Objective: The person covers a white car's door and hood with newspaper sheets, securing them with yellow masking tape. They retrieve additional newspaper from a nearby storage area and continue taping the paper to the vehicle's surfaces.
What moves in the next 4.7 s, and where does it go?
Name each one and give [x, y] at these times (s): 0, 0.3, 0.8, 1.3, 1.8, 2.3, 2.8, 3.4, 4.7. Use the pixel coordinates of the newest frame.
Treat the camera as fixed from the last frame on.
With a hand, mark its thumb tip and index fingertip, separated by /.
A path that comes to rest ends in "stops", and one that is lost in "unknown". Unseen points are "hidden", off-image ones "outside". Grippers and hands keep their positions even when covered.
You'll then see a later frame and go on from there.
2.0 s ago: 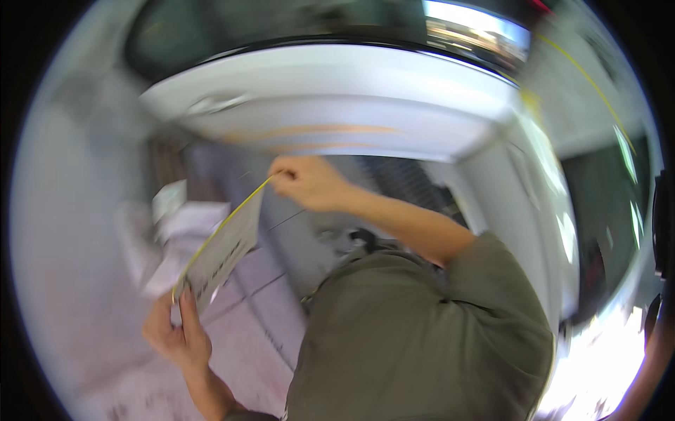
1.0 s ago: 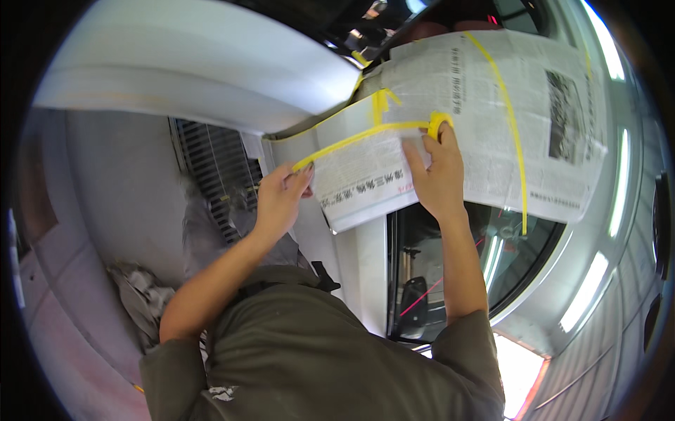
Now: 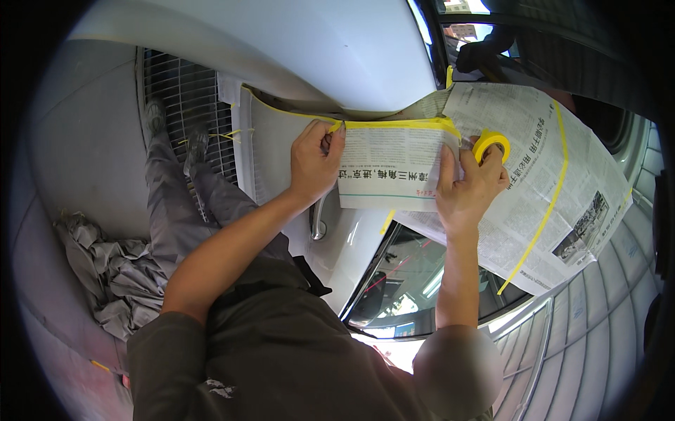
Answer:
small newspaper piece edged with yellow tape: [392, 165] [391, 166] [391, 165] [408, 163] [413, 162] [405, 159] [399, 162] [395, 162] [448, 184]
yellow masking tape roll: [491, 148] [491, 147] [492, 147] [497, 151] [506, 127] [506, 124] [495, 133] [519, 138] [495, 227]
left hand: [344, 129]/[339, 137] [346, 129]/[340, 136] [355, 167]/[344, 128] [385, 185]/[381, 137] [392, 189]/[384, 139] [415, 189]/[416, 135] [429, 185]/[434, 130] [448, 165]/[456, 118] [430, 210]/[444, 164]
right hand: [445, 151]/[457, 152] [444, 150]/[458, 150] [444, 149]/[459, 151] [446, 151]/[457, 155] [446, 131]/[461, 132] [450, 126]/[460, 132] [451, 139]/[457, 122] [467, 142]/[473, 121] [461, 232]/[470, 204]

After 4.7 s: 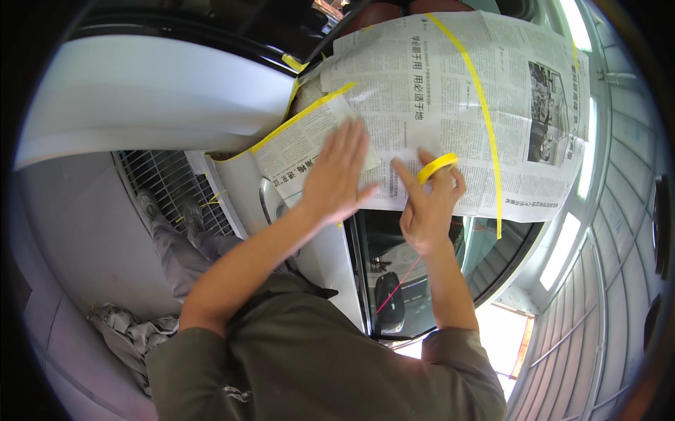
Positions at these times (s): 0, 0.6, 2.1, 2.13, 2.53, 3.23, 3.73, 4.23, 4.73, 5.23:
yellow masking tape roll: [438, 167] [364, 192] [412, 189] [411, 188] [382, 203] [386, 214] [383, 226] [343, 234] [316, 229] [314, 226]
left hand: [376, 185]/[365, 139] [343, 178]/[346, 172] [376, 144]/[340, 93] [377, 146]/[341, 93] [382, 164]/[344, 103] [355, 133]/[340, 92] [385, 190]/[368, 146] [319, 245]/[325, 207] [294, 192]/[293, 188] [312, 206]/[317, 142]
right hand: [409, 189]/[395, 158] [362, 217]/[343, 199] [390, 196]/[391, 188] [391, 196]/[392, 192] [369, 223]/[365, 215] [365, 228]/[365, 228] [359, 241]/[362, 239] [336, 246]/[336, 221] [310, 236]/[310, 221] [307, 224]/[308, 223]

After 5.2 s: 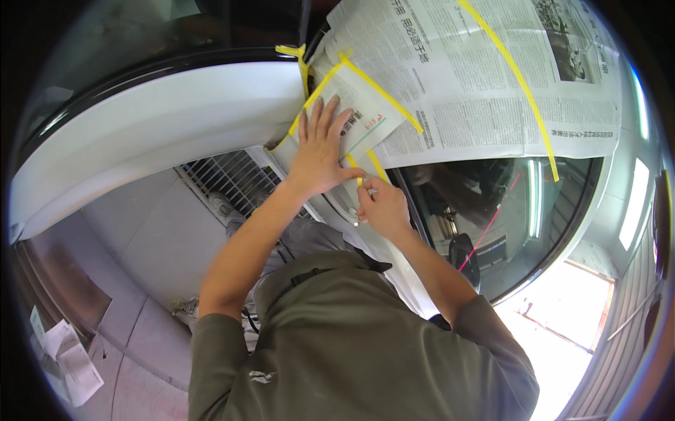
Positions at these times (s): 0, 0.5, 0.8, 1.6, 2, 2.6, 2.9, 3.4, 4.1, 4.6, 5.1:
yellow masking tape roll: [367, 192] [316, 234] [279, 239] [130, 290] [89, 277] [96, 238] [149, 317] [287, 353] [360, 384] [377, 401] [387, 410]
crumpled newspaper sheet: [72, 363] [72, 363] [72, 363] [60, 360] [55, 362] [56, 361] hidden hidden hidden hidden hidden
left hand: [361, 173]/[347, 111] [331, 141]/[327, 108] [234, 218]/[220, 198] [86, 367]/[90, 368] [81, 372]/[82, 384] [48, 334]/[45, 343] [71, 293]/[58, 275] [211, 299]/[218, 284] [307, 275]/[301, 271] [398, 309]/[395, 307] [400, 355]/[398, 351]
right hand: [359, 191]/[362, 190] [325, 239]/[317, 231] [287, 237]/[268, 224] [132, 290]/[133, 287] [89, 277]/[93, 274] [96, 246]/[100, 237] [141, 320]/[141, 308] [282, 355]/[280, 347] [363, 382]/[360, 378] [371, 382]/[368, 379] [389, 410]/[388, 409]

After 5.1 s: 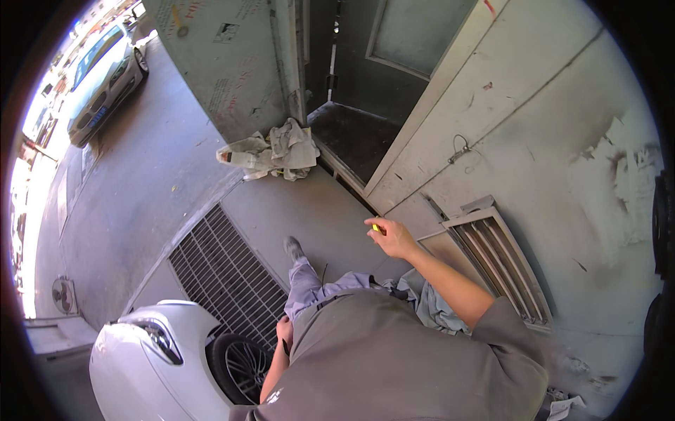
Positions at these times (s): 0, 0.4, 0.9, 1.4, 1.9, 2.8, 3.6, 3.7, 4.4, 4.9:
yellow masking tape roll: [376, 227] [348, 131] [425, 120] [481, 76] [492, 122] [512, 119] [503, 80] [501, 77] [499, 73] [494, 66]
stack of folded newspapers: hidden hidden hidden hidden [485, 14] [485, 14] [478, 7] [477, 7] [472, 6] [483, 7]
left hand: [294, 316]/[292, 315] [272, 160]/[269, 145] [290, 30]/[265, 25] [367, 76]/[362, 64] [450, 89]/[453, 93] [461, 61]/[459, 59] [474, 18]/[468, 11] [474, 20]/[468, 12] [467, 17]/[463, 16] [465, 20]/[464, 18]
right hand: [372, 231]/[368, 224] [342, 131]/[342, 128] [414, 110]/[423, 114] [467, 69]/[483, 70] [479, 118]/[489, 118] [505, 117]/[507, 117] [497, 79]/[498, 79] [496, 77]/[497, 77] [494, 73]/[494, 72] [491, 66]/[490, 66]

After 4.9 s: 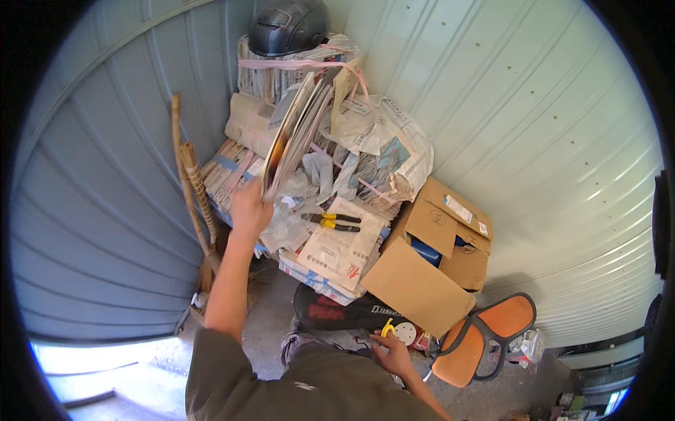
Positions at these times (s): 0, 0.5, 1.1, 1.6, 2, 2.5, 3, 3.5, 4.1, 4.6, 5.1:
yellow masking tape roll: [388, 332] [336, 397] outside hidden hidden hidden hidden hidden hidden hidden hidden
stack of folded newspapers: [295, 132] [328, 420] outside hidden hidden hidden hidden hidden hidden hidden hidden
left hand: [269, 188]/[266, 177] [327, 420]/[329, 406] outside outside unknown
right hand: [372, 346]/[372, 335] [338, 369]/[322, 367] outside outside unknown

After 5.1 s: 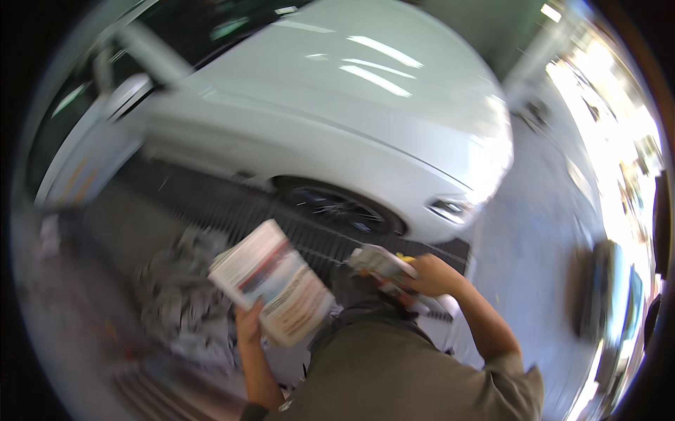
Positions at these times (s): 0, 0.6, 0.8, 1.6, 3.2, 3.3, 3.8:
yellow masking tape roll: [407, 260] hidden hidden [92, 217] [68, 168] [68, 163] [100, 62]
stack of folded newspapers: [272, 282] [108, 397] hidden [52, 361] hidden hidden hidden
folded newspaper section with colour photo: [385, 272] [191, 242] [177, 241] [87, 246] [77, 171] [76, 166] [98, 73]
folded newspaper with red masthead: hidden hidden hidden hidden [67, 177] [65, 175] [76, 195]
left hand: [257, 303]/[259, 291] [110, 400]/[114, 408] unknown
right hand: [405, 284]/[404, 278] [203, 238]/[206, 236] [183, 235]/[185, 234] [97, 223]/[95, 228] [66, 180]/[70, 178] [67, 176]/[68, 176] [95, 77]/[99, 72]

